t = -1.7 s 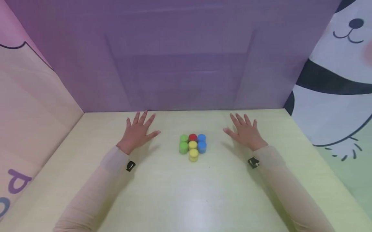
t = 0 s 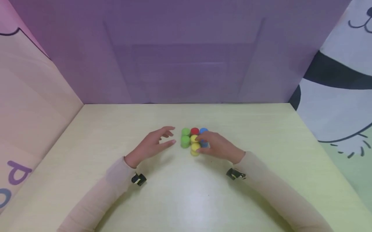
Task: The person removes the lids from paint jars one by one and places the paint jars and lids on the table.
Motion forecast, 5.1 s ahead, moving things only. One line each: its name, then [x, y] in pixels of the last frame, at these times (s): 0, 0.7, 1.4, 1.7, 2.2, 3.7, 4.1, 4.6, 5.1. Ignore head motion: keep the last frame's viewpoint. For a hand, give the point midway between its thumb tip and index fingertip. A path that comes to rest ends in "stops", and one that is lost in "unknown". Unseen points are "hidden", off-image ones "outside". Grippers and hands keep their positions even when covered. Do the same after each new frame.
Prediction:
small yellow paint jar: [195, 151] [195, 152] [195, 158] [194, 162] [194, 168] [196, 169] [195, 170] stops
yellow paint jar lid: [195, 147] [195, 149] [195, 156] [194, 160] [194, 166] [196, 167] [195, 168] stops
left hand: [176, 135] [183, 150] [189, 161] [191, 164] [196, 168] [201, 169] [200, 170] [199, 174] [197, 175]
right hand: [197, 147] [194, 152] [194, 158] [193, 164] [192, 169] [193, 169] [193, 169] [194, 171] [199, 168]

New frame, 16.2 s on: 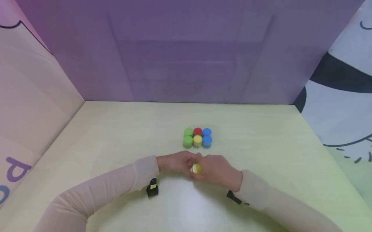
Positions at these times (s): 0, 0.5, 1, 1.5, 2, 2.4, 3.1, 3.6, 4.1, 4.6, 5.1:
small yellow paint jar: [197, 171] [197, 170] [197, 170] [197, 170] [197, 172] [197, 171] [186, 160] [179, 150] [175, 140] [171, 134] [172, 133]
yellow paint jar lid: [198, 168] [198, 168] [198, 168] [198, 167] [200, 167] [205, 166] [210, 159] [219, 151] [224, 141] [225, 136] [223, 135]
left hand: [200, 172] [201, 173] [201, 173] [201, 173] [199, 175] [198, 174] [190, 163] [181, 152] [177, 142] [173, 136] [174, 135]
right hand: [195, 170] [197, 171] [197, 170] [198, 169] [201, 169] [206, 169] [212, 162] [220, 152] [225, 142] [226, 137] [224, 136]

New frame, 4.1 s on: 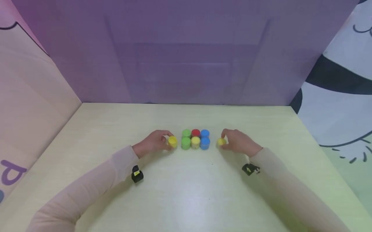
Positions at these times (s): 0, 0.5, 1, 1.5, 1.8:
small yellow paint jar: [173, 142] [169, 136] stops
left hand: [175, 144] [171, 138] stops
right hand: [223, 143] [223, 138] [222, 137] [213, 144] [208, 144]

